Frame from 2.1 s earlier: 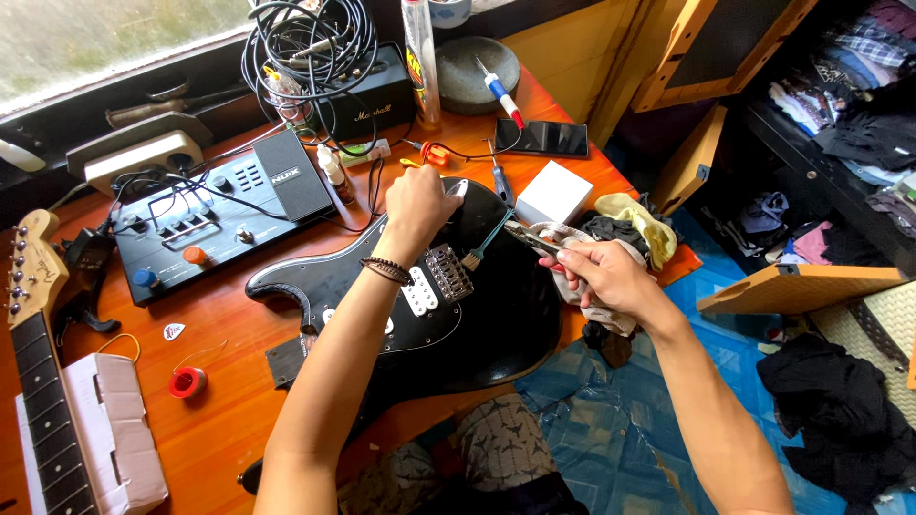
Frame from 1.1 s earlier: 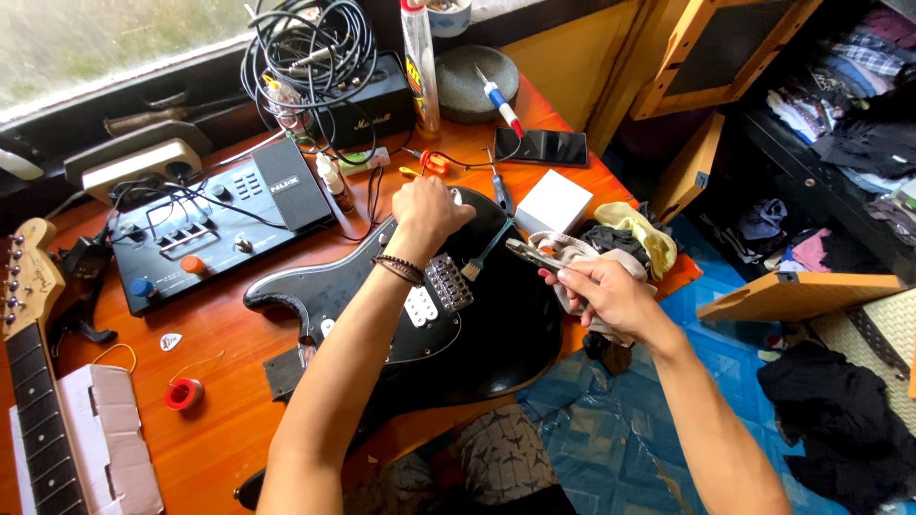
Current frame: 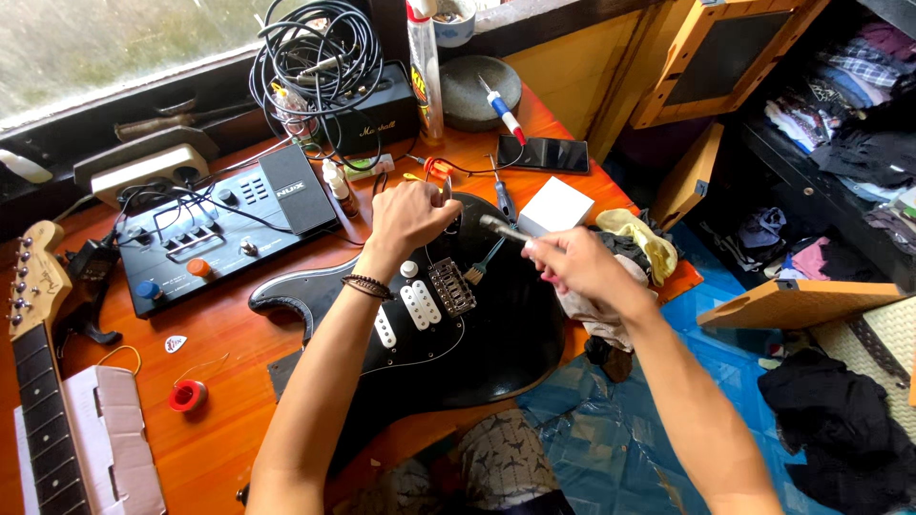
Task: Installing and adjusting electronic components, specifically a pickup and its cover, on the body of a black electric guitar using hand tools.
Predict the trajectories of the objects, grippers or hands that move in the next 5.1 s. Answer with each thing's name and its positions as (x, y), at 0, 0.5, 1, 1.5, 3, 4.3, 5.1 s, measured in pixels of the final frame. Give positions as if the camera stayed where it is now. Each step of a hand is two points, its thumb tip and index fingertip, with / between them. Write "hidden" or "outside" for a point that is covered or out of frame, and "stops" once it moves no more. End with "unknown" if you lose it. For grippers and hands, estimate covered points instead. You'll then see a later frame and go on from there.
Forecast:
metal pliers with dark handles: (512, 233) (500, 184) (480, 170) (460, 154) (430, 161) stops
chrome guitar jack plate: (447, 192) (440, 193) (436, 195) (437, 199) (440, 200) (452, 213) (453, 214)
left hand: (453, 206)/(437, 223) (450, 206)/(435, 217) (444, 210)/(427, 225) (447, 213)/(427, 231) (450, 214)/(429, 228) (453, 226)/(437, 220) (447, 240)/(440, 216)
right hand: (527, 245)/(539, 272) (512, 196)/(517, 217) (482, 175)/(489, 197) (468, 163)/(474, 173) (455, 171)/(447, 165) (448, 196)/(442, 189) (451, 192)/(451, 187)

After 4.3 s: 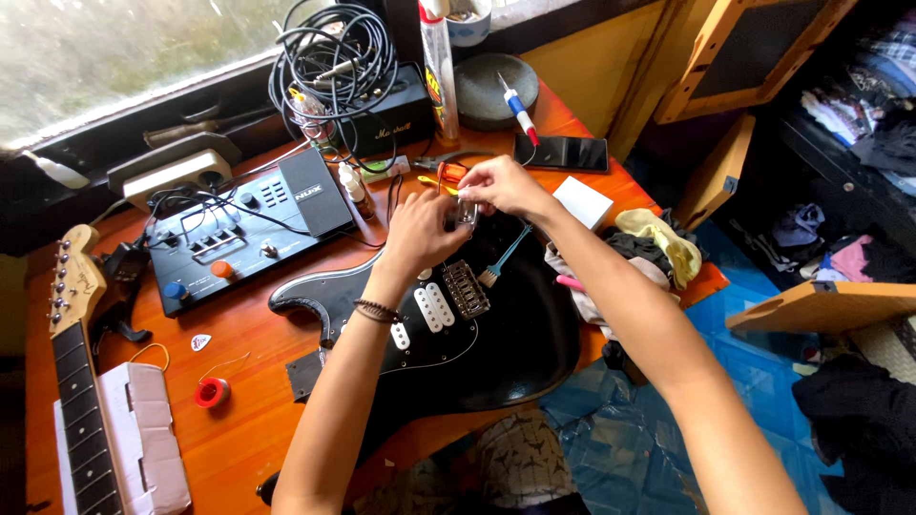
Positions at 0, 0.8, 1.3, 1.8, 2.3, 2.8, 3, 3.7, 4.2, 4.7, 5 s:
left hand: (468, 226)/(452, 221) (462, 240)/(455, 217) (452, 241)/(451, 213) stops

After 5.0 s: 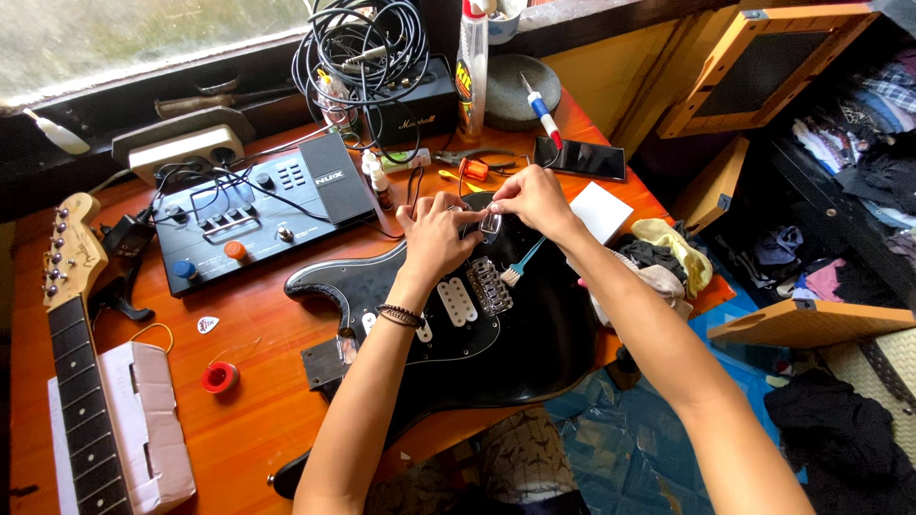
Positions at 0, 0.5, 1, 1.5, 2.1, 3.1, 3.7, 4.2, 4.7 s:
right hand: (491, 210)/(491, 198) (498, 210)/(496, 197) (500, 213)/(498, 198) (497, 211)/(496, 199) (498, 211)/(496, 199) (500, 217)/(497, 204) (530, 157)/(525, 153) (512, 161)/(509, 159) (502, 173)/(510, 160)

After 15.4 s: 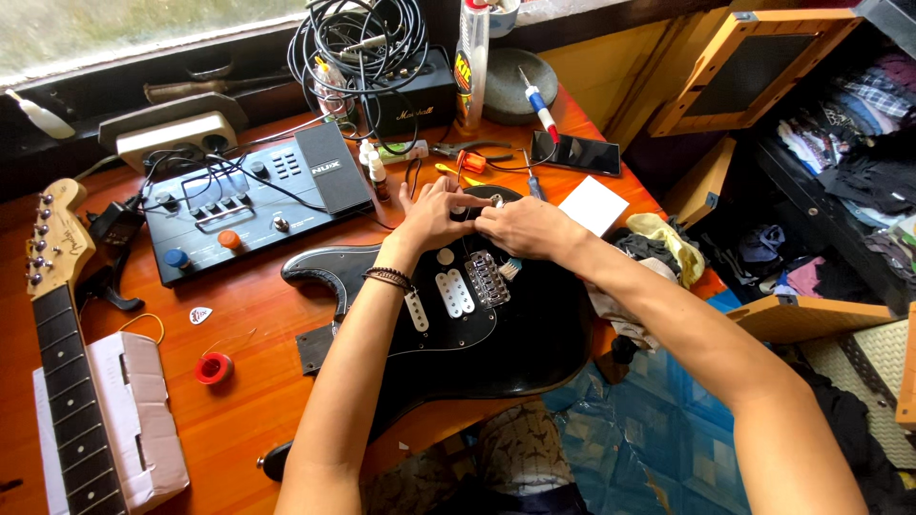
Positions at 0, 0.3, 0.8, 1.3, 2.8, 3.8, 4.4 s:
right hand: (492, 233)/(488, 229) (483, 236)/(492, 229) (505, 194)/(522, 198) (538, 163)/(538, 168) (496, 191)/(495, 189) (498, 196)/(502, 197) (499, 195)/(506, 190)

